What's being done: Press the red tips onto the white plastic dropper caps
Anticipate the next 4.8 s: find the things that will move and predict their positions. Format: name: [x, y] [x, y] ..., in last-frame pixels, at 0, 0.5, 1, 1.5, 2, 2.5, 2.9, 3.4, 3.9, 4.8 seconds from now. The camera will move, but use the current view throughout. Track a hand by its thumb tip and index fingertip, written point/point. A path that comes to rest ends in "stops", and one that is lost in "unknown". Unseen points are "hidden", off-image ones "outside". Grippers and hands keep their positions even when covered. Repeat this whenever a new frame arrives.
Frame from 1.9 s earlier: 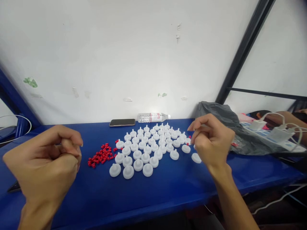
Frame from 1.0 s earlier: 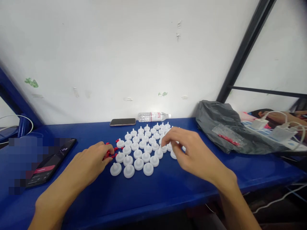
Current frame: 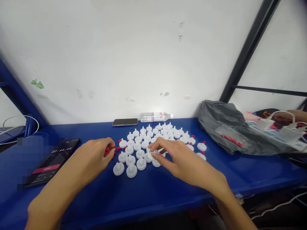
white plastic dropper cap: [149, 157] [150, 158] [150, 159] [148, 155] [148, 150] [144, 149] [144, 152] [144, 154] [153, 152] [192, 160]
small red tip: [109, 149] [136, 157] [139, 157] [143, 156] [145, 161] [143, 159] [144, 160] [145, 161] [156, 162] hidden
left hand: [114, 149]/[114, 151] [134, 159]/[140, 161] [139, 159]/[146, 164] [138, 157]/[144, 160] [144, 160]/[143, 153] [145, 161]/[144, 135] [146, 160]/[148, 136] [144, 162]/[145, 139] [147, 158]/[149, 142] [108, 157]/[106, 161]
right hand: [155, 155]/[152, 155] [145, 163]/[140, 156] [146, 162]/[147, 156] [149, 163]/[136, 147] [152, 154]/[137, 139] [142, 183]/[134, 145] [142, 169]/[134, 152] [142, 172]/[135, 156] [153, 165]/[150, 166] [189, 154]/[185, 153]

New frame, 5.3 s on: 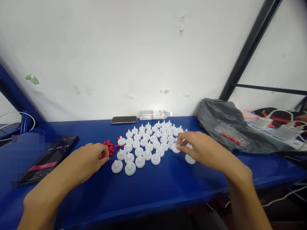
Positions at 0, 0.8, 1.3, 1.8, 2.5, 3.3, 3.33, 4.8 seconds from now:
white plastic dropper cap: [176, 148] [155, 155] [154, 153] [146, 150] [144, 149] [179, 132] [186, 132] hidden
small red tip: [103, 154] [145, 149] [147, 154] [145, 161] [166, 142] [185, 126] [190, 126] hidden
left hand: [107, 156]/[104, 162] [145, 146]/[148, 149] [148, 151]/[149, 154] [151, 164]/[151, 136] [153, 158]/[149, 139] [119, 140]/[117, 138] [116, 141]/[114, 140] [100, 151]/[99, 158]
right hand: [180, 145]/[179, 149] [150, 161]/[149, 142] [150, 161]/[149, 144] [146, 158]/[145, 158] [147, 158]/[140, 161] [182, 129]/[183, 129] [187, 129]/[188, 130] [174, 144]/[174, 145]

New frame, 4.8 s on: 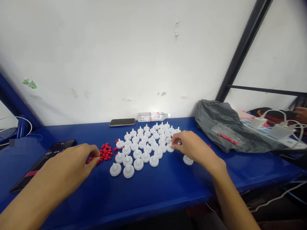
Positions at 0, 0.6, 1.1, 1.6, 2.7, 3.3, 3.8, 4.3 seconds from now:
white plastic dropper cap: [170, 148] [163, 139] [149, 153] [146, 149] [139, 157] [190, 125] [199, 140] [199, 140]
small red tip: hidden [131, 148] [140, 153] [139, 151] [138, 167] hidden hidden hidden
left hand: [98, 154]/[97, 161] [131, 150]/[134, 150] [140, 153]/[146, 154] [139, 151]/[145, 149] [141, 164]/[145, 139] [121, 143]/[124, 139] [102, 137]/[106, 136] [91, 158]/[96, 162]
right hand: [172, 145]/[172, 146] [165, 137]/[166, 138] [144, 156]/[146, 150] [150, 157]/[139, 144] [141, 162]/[132, 163] [194, 125]/[192, 126] [195, 128]/[193, 132] [182, 132]/[178, 136]

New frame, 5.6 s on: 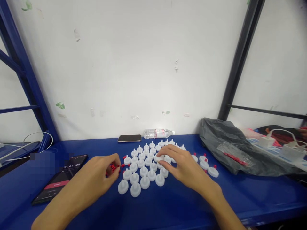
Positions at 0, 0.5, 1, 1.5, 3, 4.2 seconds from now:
white plastic dropper cap: [160, 158] [152, 164] [149, 164] [153, 161] [208, 145] hidden
small red tip: hidden [139, 163] [141, 165] [149, 168] hidden hidden
right hand: [160, 162]/[157, 159] [154, 170]/[151, 172] [150, 171]/[152, 167] [148, 172]/[147, 151] [206, 138]/[204, 141] [188, 152]/[185, 157]

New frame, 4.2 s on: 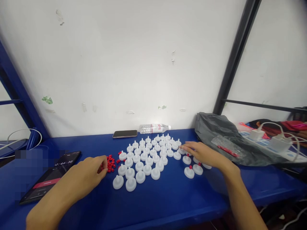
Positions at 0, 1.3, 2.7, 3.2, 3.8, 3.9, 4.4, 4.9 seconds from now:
white plastic dropper cap: [182, 150] [148, 162] [145, 167] [195, 148] [188, 153] [188, 153] [188, 156] hidden
small red tip: hidden [140, 162] [144, 172] hidden hidden hidden hidden hidden
left hand: [105, 167]/[103, 173] [141, 162]/[143, 160] [152, 174]/[151, 155] [128, 153]/[132, 158] [129, 155]/[130, 161] [128, 154]/[130, 160] [125, 155]/[126, 160] [90, 171]/[94, 173]
right hand: [183, 146]/[180, 151] [151, 172]/[146, 173] [141, 175]/[139, 170] [192, 142]/[190, 143] [190, 151]/[187, 153] [189, 151]/[187, 154] [189, 153]/[186, 154] [177, 153]/[173, 154]

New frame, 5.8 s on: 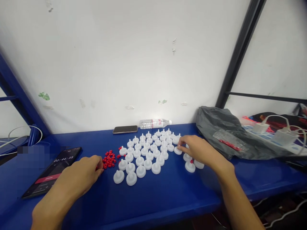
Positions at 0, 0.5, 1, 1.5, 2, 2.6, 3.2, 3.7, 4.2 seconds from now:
white plastic dropper cap: [178, 150] [173, 138] [151, 163] [152, 163] [153, 163] [151, 168] [152, 156] [153, 147] [197, 134]
small red tip: hidden [111, 153] [132, 151] [143, 160] [144, 163] [147, 170] [150, 160] [152, 151] hidden
left hand: [99, 166]/[99, 172] [113, 154]/[109, 158] [135, 153]/[131, 154] [146, 158]/[147, 159] [148, 162]/[147, 163] [153, 173]/[162, 159] [157, 179]/[159, 163] [148, 155]/[147, 144] [106, 146]/[101, 136]
right hand: [180, 145]/[180, 149] [171, 138]/[173, 139] [138, 172]/[137, 150] [139, 172]/[138, 145] [141, 174]/[141, 149] [140, 182]/[139, 165] [140, 173]/[140, 171] [155, 150]/[151, 151] [198, 132]/[195, 133]

